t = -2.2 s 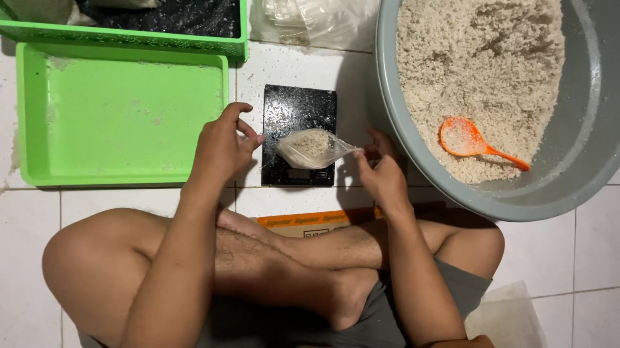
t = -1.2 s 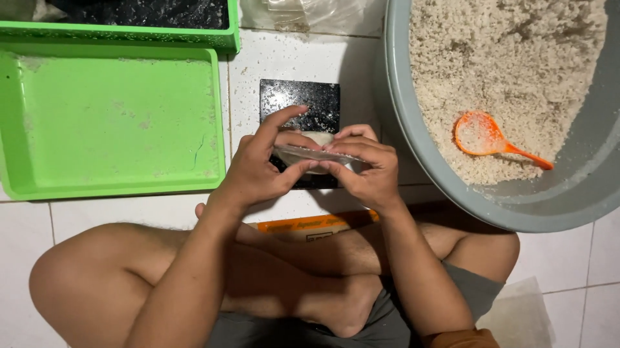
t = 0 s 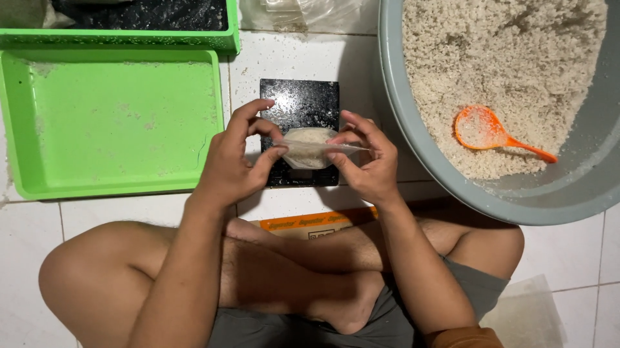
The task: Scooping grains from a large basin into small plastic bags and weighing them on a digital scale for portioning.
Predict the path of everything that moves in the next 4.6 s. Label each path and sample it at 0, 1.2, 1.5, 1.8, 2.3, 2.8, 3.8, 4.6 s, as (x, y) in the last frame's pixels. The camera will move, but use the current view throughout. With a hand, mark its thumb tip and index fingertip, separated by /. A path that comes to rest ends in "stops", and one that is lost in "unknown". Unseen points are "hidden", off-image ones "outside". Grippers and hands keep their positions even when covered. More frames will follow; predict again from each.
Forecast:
left hand: (281, 147)/(271, 104) (300, 157)/(293, 118) (304, 154)/(299, 125) (306, 159)/(296, 123) (299, 154)/(290, 124) (300, 153)/(284, 124) (306, 155)/(287, 121) (304, 152)/(285, 119)
right hand: (323, 153)/(343, 114) (325, 157)/(347, 114) (318, 160)/(344, 114) (318, 160)/(348, 110) (325, 162)/(357, 109) (335, 162)/(357, 123) (323, 159)/(361, 134) (347, 156)/(380, 137)

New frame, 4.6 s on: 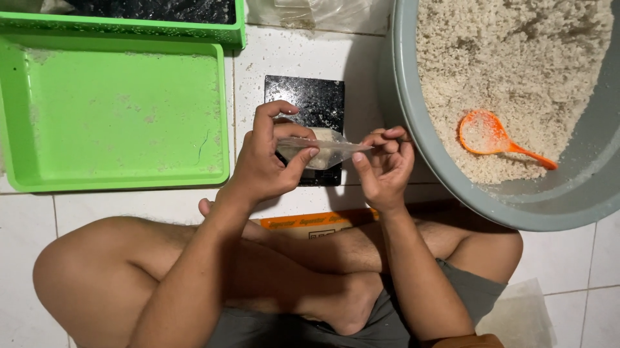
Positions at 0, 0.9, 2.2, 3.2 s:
small clear zip bag filled with grains: (319, 148) (320, 149) (315, 150) outside
left hand: (312, 148)/(293, 114) (313, 150)/(295, 116) (291, 145)/(278, 117) outside
right hand: (353, 154)/(388, 135) (338, 150)/(380, 137) (334, 154)/(377, 142) (352, 155)/(367, 132)

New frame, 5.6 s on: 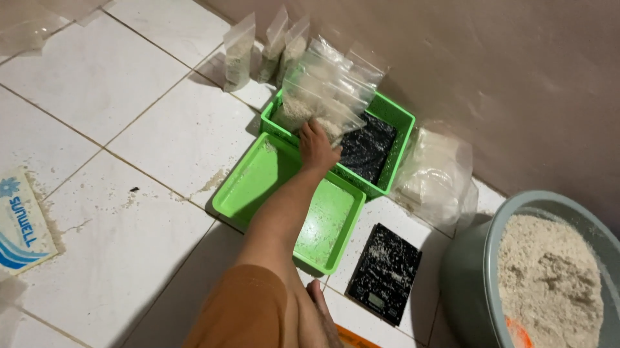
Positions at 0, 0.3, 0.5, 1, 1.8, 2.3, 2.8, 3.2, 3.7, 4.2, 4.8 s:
small clear zip bag: hidden hidden hidden hidden (405, 187) (421, 210) (410, 295) (410, 315) (449, 339) (421, 287) (410, 269)
left hand: (337, 145)/(313, 121) (332, 139)/(312, 113) (333, 140)/(311, 111) (342, 140)/(319, 115) (411, 200)/(399, 197) (396, 218)/(392, 205) (397, 291)/(391, 267) (401, 334)/(392, 282) outside/(421, 300) (436, 318)/(398, 254) (415, 292)/(395, 248)

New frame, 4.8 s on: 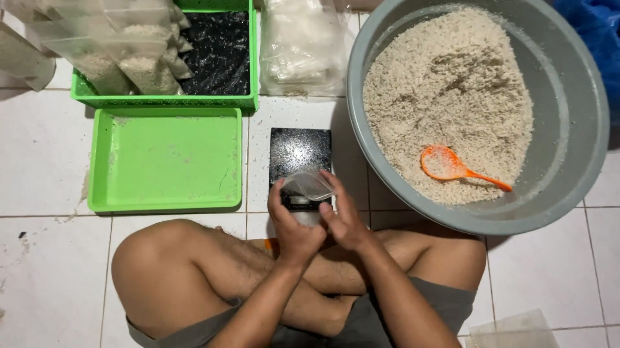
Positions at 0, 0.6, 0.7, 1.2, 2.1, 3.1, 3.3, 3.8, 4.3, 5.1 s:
small clear zip bag: (306, 191) (292, 197) (291, 204) (301, 218) (315, 225) (415, 124) (418, 123) (419, 120) (429, 119) (419, 123)
orange plastic scoop: (452, 166) (452, 166) (452, 166) (452, 166) (449, 170) (520, 141) (501, 135) (501, 137) (467, 107) (452, 185)
left hand: (328, 204)/(280, 181) (328, 206)/(263, 182) (328, 209)/(267, 185) (344, 230)/(283, 201) (358, 243)/(293, 195) (429, 157)/(407, 91) (431, 159)/(404, 89) (433, 157)/(401, 84) (437, 155)/(401, 79) (424, 158)/(393, 89)
right hand: (319, 206)/(319, 171) (316, 212)/(301, 192) (315, 212)/(305, 192) (306, 218)/(302, 195) (499, 201)/(518, 184) (542, 166)/(540, 173) (515, 161)/(515, 166) (534, 175)/(522, 181) (506, 156)/(502, 163) (467, 208)/(477, 209)

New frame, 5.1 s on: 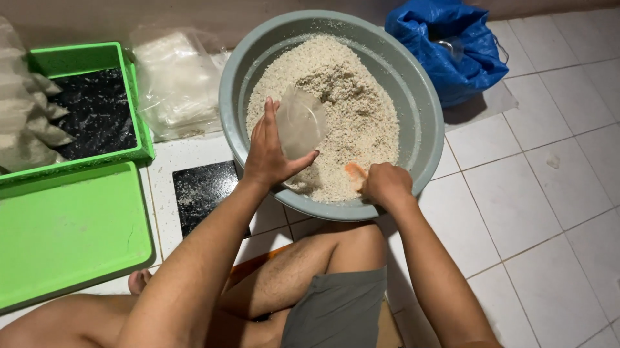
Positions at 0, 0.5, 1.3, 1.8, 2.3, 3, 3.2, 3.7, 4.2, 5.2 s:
orange plastic scoop: (357, 173) (370, 156) (326, 107) (334, 168) (366, 138) (316, 111) (368, 116) (336, 183) (368, 130) (374, 123)
right hand: (366, 186)/(376, 185) (396, 171)/(395, 176) (359, 129)/(363, 134) (350, 174)/(356, 178) (397, 158)/(394, 160) (349, 132)/(354, 132) (396, 142)/(397, 144) (359, 186)/(362, 191) (406, 150)/(402, 149) (397, 139)/(402, 139)

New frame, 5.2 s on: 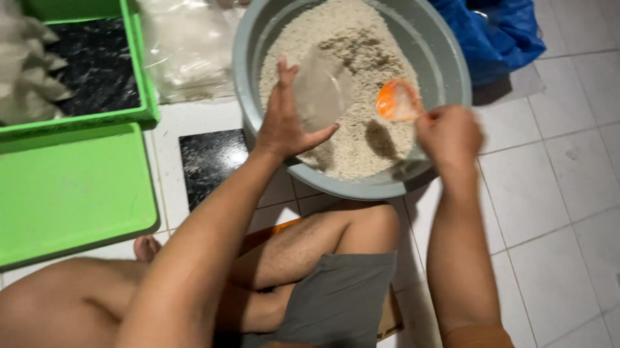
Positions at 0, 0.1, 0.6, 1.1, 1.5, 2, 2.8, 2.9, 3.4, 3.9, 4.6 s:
orange plastic scoop: (403, 102) (393, 114) (381, 112) (394, 69) (344, 76) (391, 90) (404, 70) (397, 66) (372, 70) (367, 121) (404, 94)
right hand: (425, 123)/(430, 124) (411, 128)/(415, 137) (403, 129)/(402, 134) (431, 102)/(426, 99) (376, 97)/(380, 107) (408, 107)/(411, 113) (432, 101)/(427, 97) (432, 98)/(425, 93) (409, 95)/(412, 100) (383, 128)/(385, 139) (431, 121)/(428, 118)

